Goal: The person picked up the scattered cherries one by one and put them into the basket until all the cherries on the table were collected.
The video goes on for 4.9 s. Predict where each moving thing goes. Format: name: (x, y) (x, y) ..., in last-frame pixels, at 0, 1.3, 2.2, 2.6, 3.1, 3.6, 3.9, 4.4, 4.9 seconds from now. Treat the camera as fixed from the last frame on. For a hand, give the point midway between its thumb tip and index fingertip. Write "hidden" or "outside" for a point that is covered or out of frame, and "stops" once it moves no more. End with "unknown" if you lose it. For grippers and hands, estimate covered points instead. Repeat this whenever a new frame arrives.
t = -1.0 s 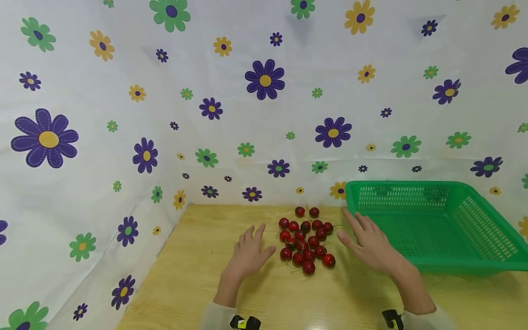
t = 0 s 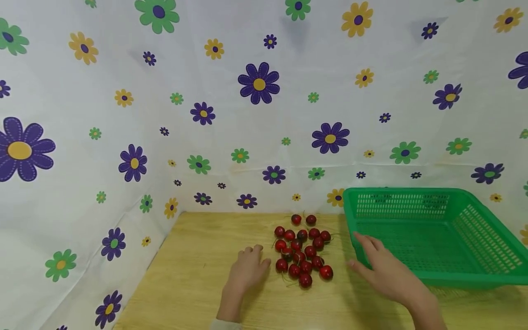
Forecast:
red cherry: (281, 265) (281, 265) hidden hidden hidden hidden (286, 257) (311, 238) (339, 216)
left hand: (258, 248) (273, 259) (287, 264) (283, 258) (280, 256) (275, 244) (275, 241) (283, 222) (317, 202)

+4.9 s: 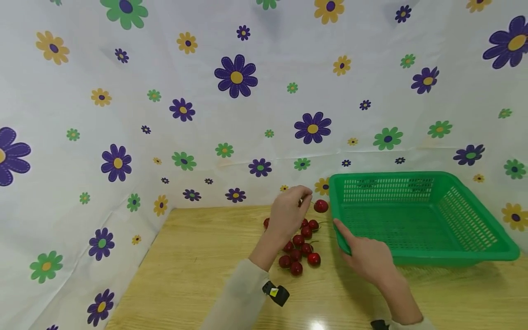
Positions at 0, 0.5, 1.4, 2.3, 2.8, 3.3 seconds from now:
red cherry: (321, 206) (346, 206) (347, 216) (362, 227) stops
left hand: (300, 193) (324, 191) (333, 201) (302, 205) (253, 209) (244, 210)
right hand: (324, 231) (327, 232) (328, 232) (325, 232) (320, 228) (360, 214)

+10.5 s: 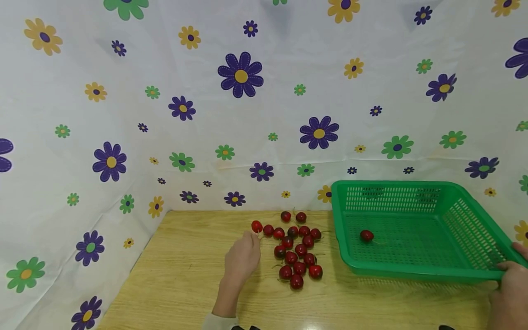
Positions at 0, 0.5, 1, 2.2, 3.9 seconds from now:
bright red cherry: (257, 226) (277, 217) (309, 215) (362, 222) (355, 248)
left hand: (248, 236) (266, 227) (287, 218) (337, 214) (270, 243)

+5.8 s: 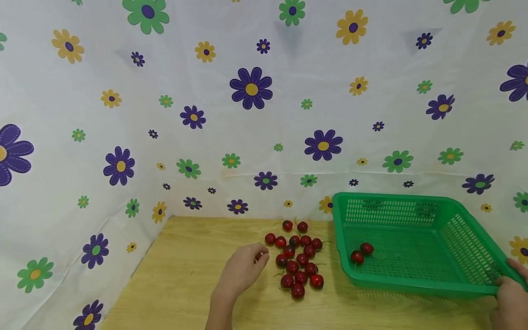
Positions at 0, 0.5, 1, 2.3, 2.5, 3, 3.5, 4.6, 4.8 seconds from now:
red cherry: (287, 280) (287, 280) (287, 280) hidden hidden (288, 281) (285, 283) (288, 261) (289, 262)
dark red cherry: (298, 291) (298, 291) (298, 291) (298, 291) (301, 291) (294, 310) (300, 312) stops
left hand: (261, 251) (262, 252) (266, 252) (289, 269) (288, 269) (279, 272) (272, 269) (271, 248) (271, 245)

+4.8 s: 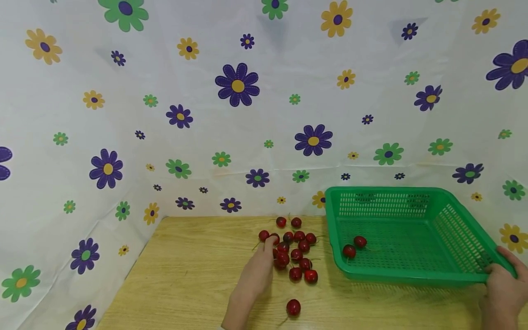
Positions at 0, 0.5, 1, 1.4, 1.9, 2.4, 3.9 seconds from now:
red cherry: (282, 259) (283, 258) (278, 243) (278, 238) (303, 223) (345, 201) hidden
left hand: (265, 243) (267, 248) (262, 239) (261, 237) (284, 223) (321, 203) (336, 229)

